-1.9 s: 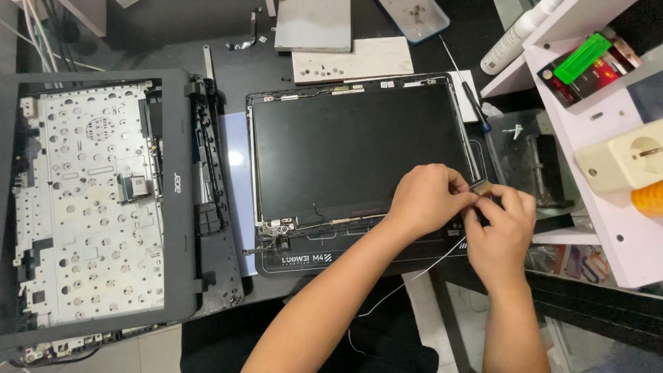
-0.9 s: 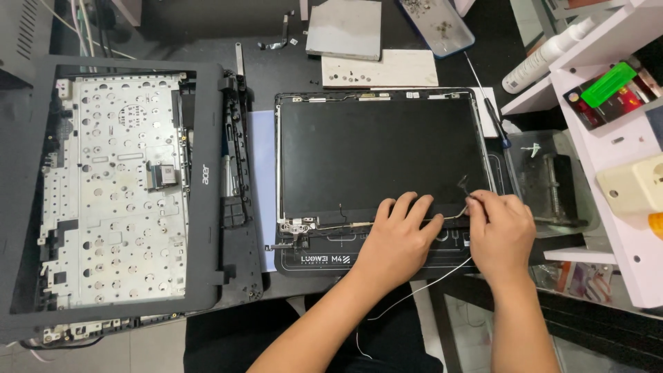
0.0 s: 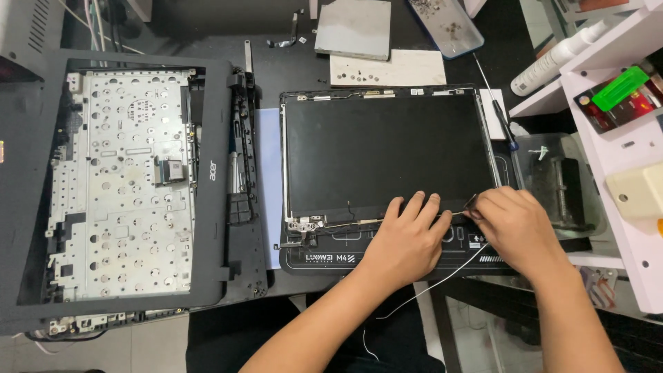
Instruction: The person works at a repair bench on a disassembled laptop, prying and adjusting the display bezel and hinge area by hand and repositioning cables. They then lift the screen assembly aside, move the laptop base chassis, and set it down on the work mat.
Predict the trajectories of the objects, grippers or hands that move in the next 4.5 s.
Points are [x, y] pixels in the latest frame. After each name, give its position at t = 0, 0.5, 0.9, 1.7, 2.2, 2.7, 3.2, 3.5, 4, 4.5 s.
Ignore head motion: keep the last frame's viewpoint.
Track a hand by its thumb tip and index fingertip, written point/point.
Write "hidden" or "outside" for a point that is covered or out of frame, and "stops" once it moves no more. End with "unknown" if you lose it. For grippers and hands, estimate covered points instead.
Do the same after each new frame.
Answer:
display cable with connector: [458, 213] [456, 211] [456, 212] [455, 207] [455, 206] [450, 207] [449, 205] [452, 201] [445, 209] [427, 210]
left hand: [437, 239]/[445, 210] [437, 239]/[444, 209] [438, 245]/[444, 215] [447, 247]/[444, 213] [447, 248]/[444, 213] [442, 259]/[444, 229] [469, 287]/[456, 246] [469, 286]/[459, 245] [439, 294]/[432, 268] [431, 286]/[428, 247]
right hand: [471, 217]/[476, 213] [470, 214]/[476, 211] [470, 216]/[476, 210] [467, 205]/[474, 200] [468, 205]/[476, 200] [467, 207]/[477, 206] [472, 206]/[472, 197] [474, 198]/[476, 193] [467, 236]/[470, 209] [435, 211]/[439, 207]

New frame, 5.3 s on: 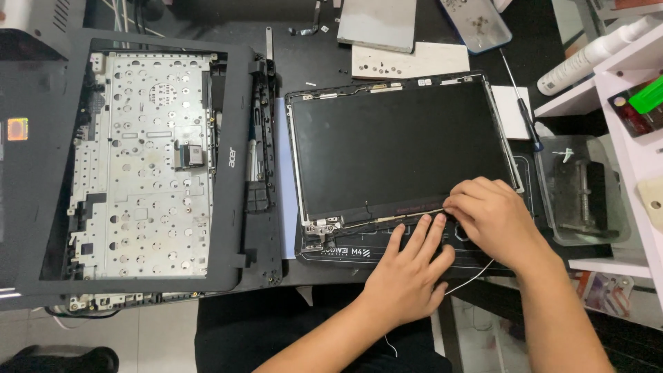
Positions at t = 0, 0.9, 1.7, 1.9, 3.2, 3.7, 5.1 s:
display cable with connector: [439, 210] [430, 210] [405, 218] [403, 218] [393, 218] [393, 218] [467, 208]
left hand: [444, 286]/[445, 248] [440, 289]/[445, 251] [418, 291]/[419, 257] [416, 291]/[419, 256] [399, 290]/[394, 257] [393, 282]/[390, 255] [313, 226]/[303, 204]
right hand: [451, 210]/[451, 205] [442, 211]/[441, 201] [417, 220]/[415, 213] [413, 215]/[413, 209] [400, 223]/[402, 215] [403, 216]/[405, 213] [401, 228]/[389, 214]

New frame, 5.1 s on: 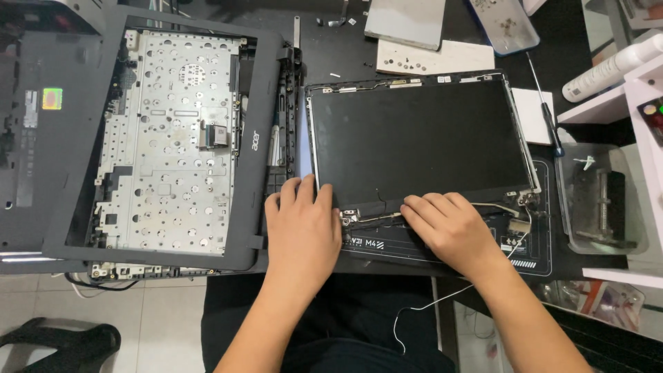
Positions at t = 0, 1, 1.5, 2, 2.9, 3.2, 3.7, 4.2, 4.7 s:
laptop screen assembly: [421, 148] [420, 146] [421, 148] [420, 145] [419, 143] [421, 141] [421, 141] [423, 137] [421, 134]
left hand: [333, 212]/[324, 190] [333, 205]/[328, 203] [330, 202]/[328, 198] [330, 206]/[326, 203] [334, 209]/[342, 201] [330, 209]/[332, 204] [326, 193]/[330, 183] [331, 199]/[324, 193] [323, 181]/[323, 170]
right hand: [418, 221]/[407, 206] [400, 218]/[399, 206] [403, 216]/[400, 204] [405, 218]/[401, 205] [397, 209]/[394, 190] [404, 211]/[394, 192] [398, 206]/[392, 189] [349, 205]/[343, 169] [365, 207]/[364, 178]

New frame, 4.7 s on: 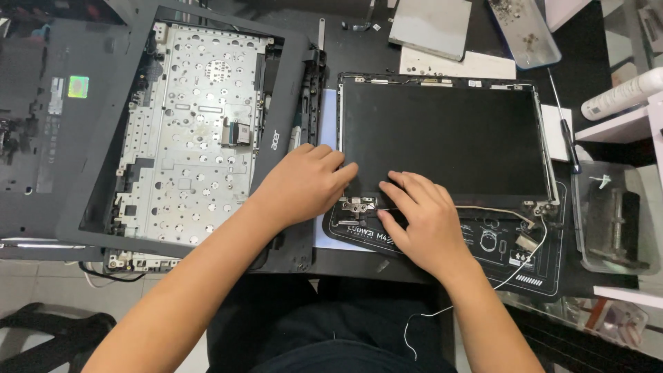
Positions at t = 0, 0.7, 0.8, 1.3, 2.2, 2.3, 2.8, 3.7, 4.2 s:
left hand: [342, 186]/[344, 175] [335, 196]/[334, 189] [336, 196]/[334, 189] [335, 196]/[334, 184] [338, 190]/[330, 181] [339, 192]/[330, 183] [330, 175]/[336, 164] [349, 216]/[337, 203] [350, 218]/[333, 208]
right hand: [383, 214]/[383, 185] [412, 220]/[413, 213] [411, 221]/[414, 213] [409, 216]/[414, 209] [398, 224]/[405, 215] [398, 225]/[403, 213] [405, 217]/[408, 210] [418, 214]/[421, 204] [432, 216]/[430, 207]

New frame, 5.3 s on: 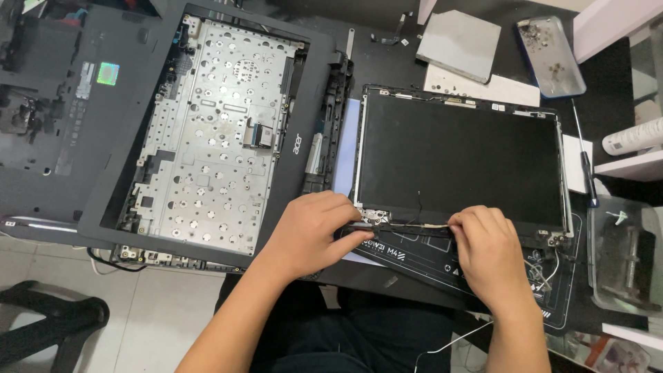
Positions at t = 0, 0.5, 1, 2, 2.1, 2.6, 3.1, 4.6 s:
left hand: [370, 236]/[354, 224] [367, 234]/[354, 222] [367, 233]/[352, 223] [365, 231]/[349, 221] [366, 232]/[351, 222] [372, 248]/[357, 219] [375, 237]/[354, 218] [364, 220]/[353, 213]
right hand: [451, 228]/[454, 224] [414, 223]/[417, 208] [419, 223]/[419, 203] [428, 217]/[425, 209] [427, 217]/[424, 208] [424, 220]/[421, 210] [425, 224]/[420, 213] [420, 214]/[432, 223]

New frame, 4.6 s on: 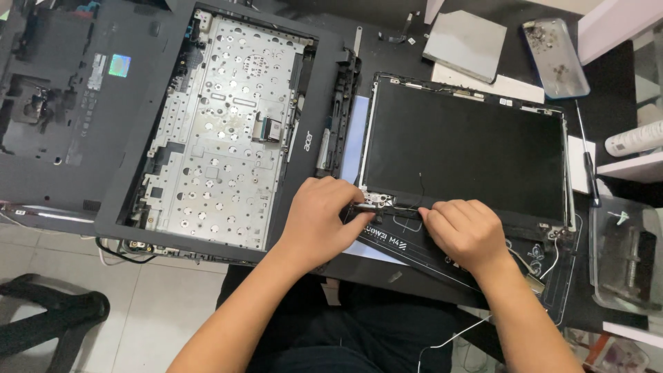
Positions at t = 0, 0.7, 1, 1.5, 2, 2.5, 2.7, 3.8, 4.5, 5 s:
left hand: [369, 214]/[358, 206] [369, 212]/[358, 202] [367, 212]/[357, 201] [367, 213]/[354, 203] [364, 211]/[353, 199] stops
right hand: [424, 208]/[436, 218] [430, 219]/[435, 211] [452, 223]/[455, 215] [456, 216]/[459, 208] [441, 231]/[447, 216] [404, 206]/[406, 202] [392, 215]/[395, 208] [386, 213]/[392, 198] [388, 207]/[387, 199] [387, 206]/[382, 195]

